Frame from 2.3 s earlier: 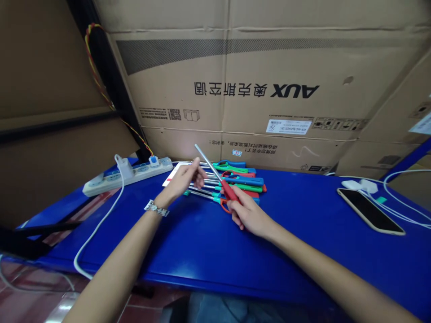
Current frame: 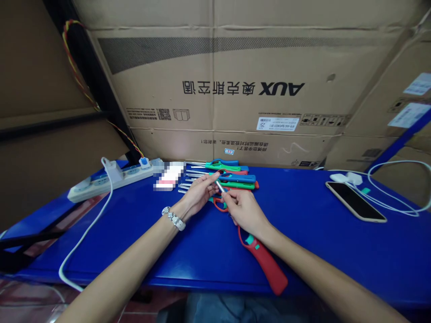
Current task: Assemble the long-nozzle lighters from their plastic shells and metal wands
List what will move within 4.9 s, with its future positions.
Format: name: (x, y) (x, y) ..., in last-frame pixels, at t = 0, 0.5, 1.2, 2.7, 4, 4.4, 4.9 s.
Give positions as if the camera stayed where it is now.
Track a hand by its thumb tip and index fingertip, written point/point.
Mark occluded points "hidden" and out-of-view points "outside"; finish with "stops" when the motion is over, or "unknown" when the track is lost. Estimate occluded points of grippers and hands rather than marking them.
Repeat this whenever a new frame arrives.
red long-nozzle lighter: (252, 242) (243, 224) (234, 215) (231, 184) hidden hidden hidden
left hand: (223, 175)/(216, 183) (223, 174)/(223, 177) (215, 169)/(213, 173) (209, 173)/(200, 176) (225, 189)/(223, 172) (217, 174)/(207, 163) (222, 172)/(218, 164)
right hand: (221, 192)/(224, 206) (225, 196)/(220, 189) (225, 205)/(229, 198) (237, 189)/(233, 182) (230, 196)/(229, 181) (221, 184)/(226, 166) (229, 176)/(233, 165)

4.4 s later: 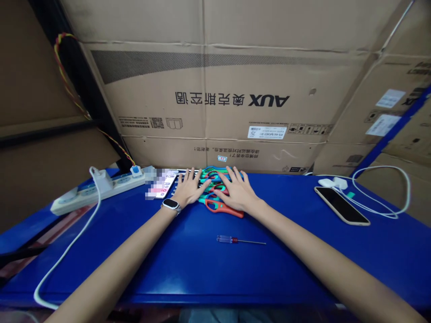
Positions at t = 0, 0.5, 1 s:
left hand: (210, 182)/(201, 171) (215, 180)/(211, 171) (217, 193)/(216, 181)
right hand: (214, 192)/(219, 174) (222, 184)/(226, 173) (219, 209)/(220, 188)

